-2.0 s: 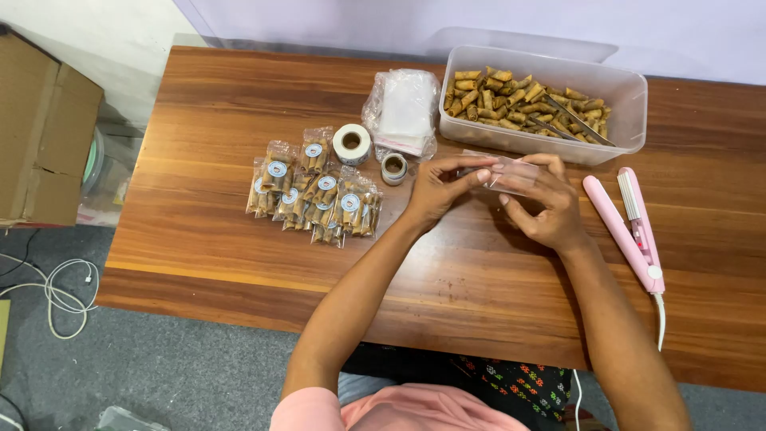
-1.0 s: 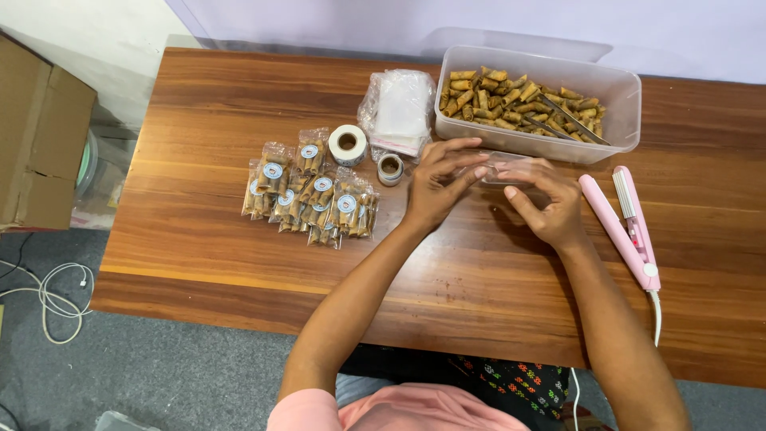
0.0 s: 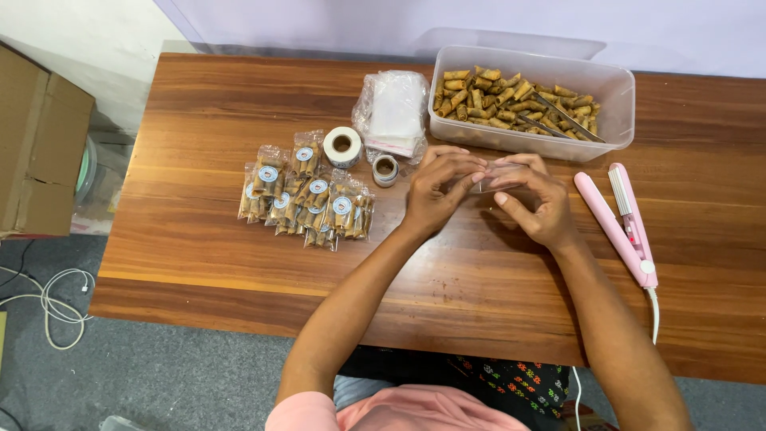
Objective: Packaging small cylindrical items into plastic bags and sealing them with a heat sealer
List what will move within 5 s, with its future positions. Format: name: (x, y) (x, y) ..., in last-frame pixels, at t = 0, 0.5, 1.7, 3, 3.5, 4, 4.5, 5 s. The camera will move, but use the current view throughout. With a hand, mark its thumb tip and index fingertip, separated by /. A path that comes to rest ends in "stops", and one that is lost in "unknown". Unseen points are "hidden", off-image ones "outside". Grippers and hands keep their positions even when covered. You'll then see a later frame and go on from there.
small clear plastic bag: (496, 175) (494, 174) (493, 168) (492, 177) (479, 161) (491, 142) (483, 142) (481, 140)
left hand: (485, 174)/(486, 168) (486, 176)/(488, 170) (484, 171)/(485, 167) (486, 173)/(485, 168) (477, 156)/(477, 152) (485, 139)/(484, 134) (477, 136)/(475, 133) (475, 138)/(474, 135)
right hand: (492, 194)/(492, 185) (494, 192)/(493, 178) (543, 176)/(536, 165) (497, 193)/(494, 176) (545, 154)/(545, 138) (542, 128)/(566, 135) (551, 146)/(562, 129) (555, 140)/(566, 121)

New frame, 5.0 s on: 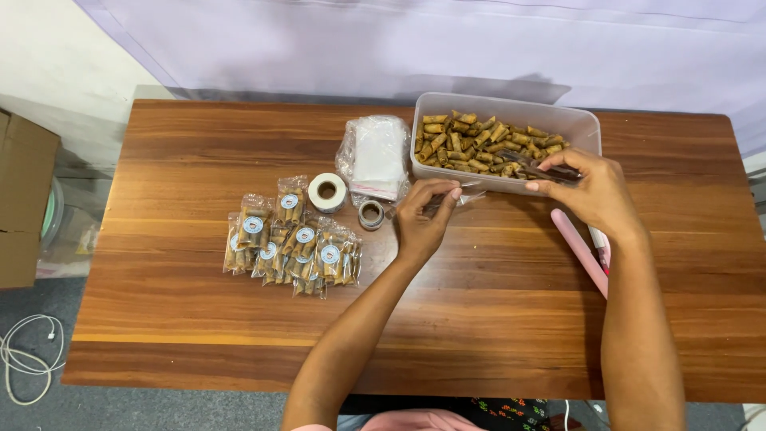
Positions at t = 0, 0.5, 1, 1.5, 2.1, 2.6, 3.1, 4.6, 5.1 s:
metal tongs: (535, 166) (535, 156) (542, 166) (524, 154) (530, 153) (514, 169) (543, 153) (534, 195) (530, 194)
right hand: (533, 187)/(542, 168) (540, 169)/(550, 151) (546, 170)/(559, 155) (516, 164)/(524, 150) (529, 165)/(545, 155) (513, 173)/(525, 158) (557, 159)/(567, 159) (547, 205)/(557, 200) (543, 205)/(553, 200)

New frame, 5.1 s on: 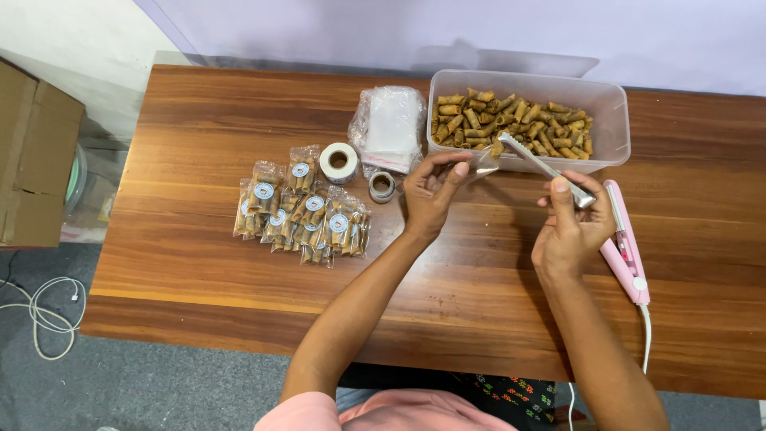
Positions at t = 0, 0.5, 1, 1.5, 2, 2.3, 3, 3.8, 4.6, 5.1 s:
small clear plastic bag: (479, 163) (474, 161) (475, 168) (472, 170) (477, 175) (470, 170) (476, 171) (487, 194) (483, 175) (483, 179)
metal tongs: (546, 169) (543, 175) (541, 178) (545, 178) (553, 176) (527, 178) (543, 175) (511, 177) (572, 178) (557, 186)
golden fried snack roll: (497, 148) (489, 164) (483, 175) (488, 177) (498, 175) (484, 176) (490, 176) (500, 200) (493, 183) (480, 186)
left hand: (465, 163)/(462, 154) (461, 161)/(456, 154) (468, 171)/(456, 158) (471, 173)/(457, 157) (471, 175)/(456, 158) (469, 169)/(455, 154) (468, 170)/(454, 156) (492, 184)/(472, 162) (481, 185)/(472, 161) (486, 190)/(474, 162)
right hand: (558, 179)/(570, 175) (559, 181)/(568, 177) (556, 182)/(564, 179) (562, 184)/(570, 179) (568, 182)/(577, 178) (546, 183)/(550, 178) (577, 187)/(566, 176) (526, 186)/(536, 176) (593, 180)/(603, 177) (570, 183)/(587, 182)

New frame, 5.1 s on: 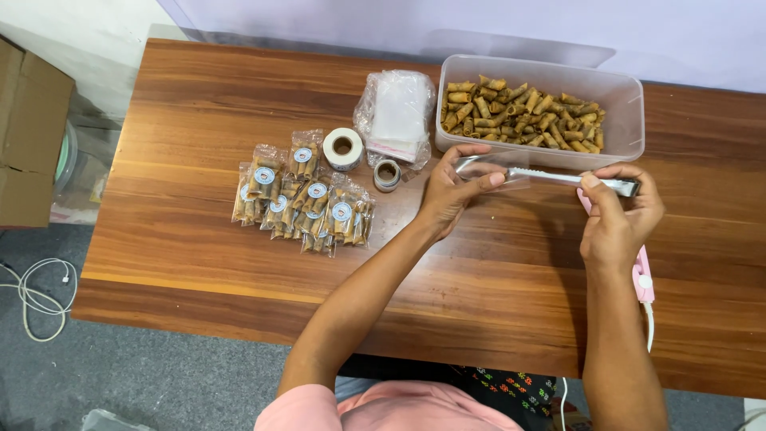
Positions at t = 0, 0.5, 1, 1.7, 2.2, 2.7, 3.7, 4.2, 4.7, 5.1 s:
small clear plastic bag: (496, 170) (500, 170) (495, 168) (502, 162) (501, 168) (500, 158) (491, 147) stops
metal tongs: (572, 180) (552, 181) (564, 172) (570, 171) (580, 172) (614, 152) (579, 114) (590, 117) (597, 156) (599, 160)
golden fried snack roll: (492, 177) (489, 173) (486, 170) (494, 170) (493, 171) hidden hidden hidden (476, 156) (475, 158)
left hand: (499, 181)/(487, 151) (495, 170)/(489, 154) (479, 161)/(482, 157) (486, 164)/(466, 140) (484, 167)/(485, 160) (483, 162)/(476, 149) (478, 153)/(470, 144) (474, 152)/(466, 142) (467, 148)/(466, 141) (466, 150)/(467, 142)
right hand: (586, 177)/(604, 177) (566, 179)/(581, 175) (579, 173)/(596, 164) (582, 172)/(603, 161) (597, 172)/(616, 153) (632, 162)/(656, 155) (594, 111)/(611, 105) (605, 115)/(620, 116) (618, 158)/(631, 165) (615, 162)/(632, 170)

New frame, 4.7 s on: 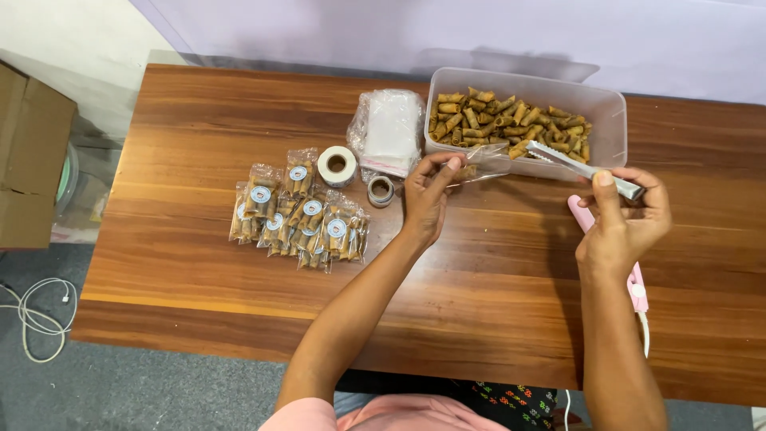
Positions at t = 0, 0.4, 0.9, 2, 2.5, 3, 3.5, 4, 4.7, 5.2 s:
small clear plastic bag: (479, 164) (480, 164) (481, 169) (478, 175) (483, 177) (490, 179) (492, 177) (492, 175) (486, 168) (485, 167)
metal tongs: (583, 169) (584, 173) (543, 183) (537, 183) (536, 182) (543, 179) (546, 177) (552, 176) (573, 173) (618, 157)
golden fried snack roll: (519, 148) (519, 151) (481, 160) (469, 168) (470, 170) (475, 173) (471, 174) (470, 172) (464, 167) (462, 164)
left hand: (457, 164)/(456, 157) (456, 166)/(458, 157) (465, 172)/(462, 159) (465, 172)/(460, 158) (458, 171)/(467, 153) (472, 183)/(473, 155) (475, 186)/(475, 155) (478, 188)/(475, 154) (477, 180)/(468, 156) (475, 175)/(465, 152)
right hand: (603, 171)/(616, 177) (600, 175)/(617, 182) (556, 187)/(573, 189) (551, 184)/(566, 183) (549, 183)/(566, 182) (556, 180)/(575, 179) (560, 179)/(578, 175) (569, 177)/(586, 174) (583, 179)/(594, 168) (627, 163)/(648, 160)

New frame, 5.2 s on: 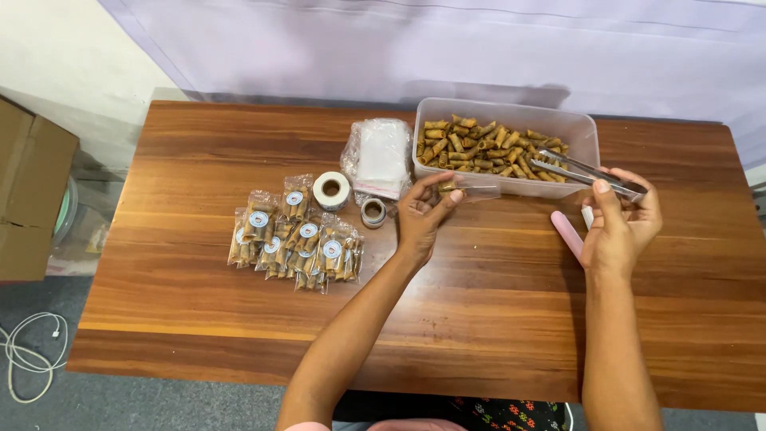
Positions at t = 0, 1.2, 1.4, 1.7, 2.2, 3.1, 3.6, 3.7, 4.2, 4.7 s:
small clear plastic bag: (469, 188) (469, 191) (473, 193) (475, 193) (474, 193) (486, 200) (486, 201) stops
metal tongs: (589, 175) (585, 163) (575, 164) (576, 163) (610, 187) (554, 191) (546, 193) (546, 193) (542, 196) (536, 198)
golden fried snack roll: (448, 186) (446, 188) (451, 188) (453, 189) (453, 189) (466, 196) (465, 199) (466, 199) hidden hidden
golden fried snack roll: hidden hidden hidden (538, 148) (538, 178) (490, 190) (480, 191) (480, 193) (478, 199) (476, 198)
left hand: (461, 195)/(450, 175) (457, 194)/(452, 179) (461, 195)/(455, 179) (461, 196)/(455, 179) (460, 200)/(454, 177) (475, 211)/(469, 181) (460, 198)/(464, 182) (462, 198)/(463, 181) stops
right hand: (597, 180)/(616, 177) (585, 168)/(602, 160) (576, 171)/(589, 162) (580, 169)/(592, 163) (621, 185)/(640, 174) (564, 188)/(579, 183) (553, 189)/(565, 185) (554, 190)/(566, 186) (549, 193)/(560, 185) (544, 195)/(555, 187)

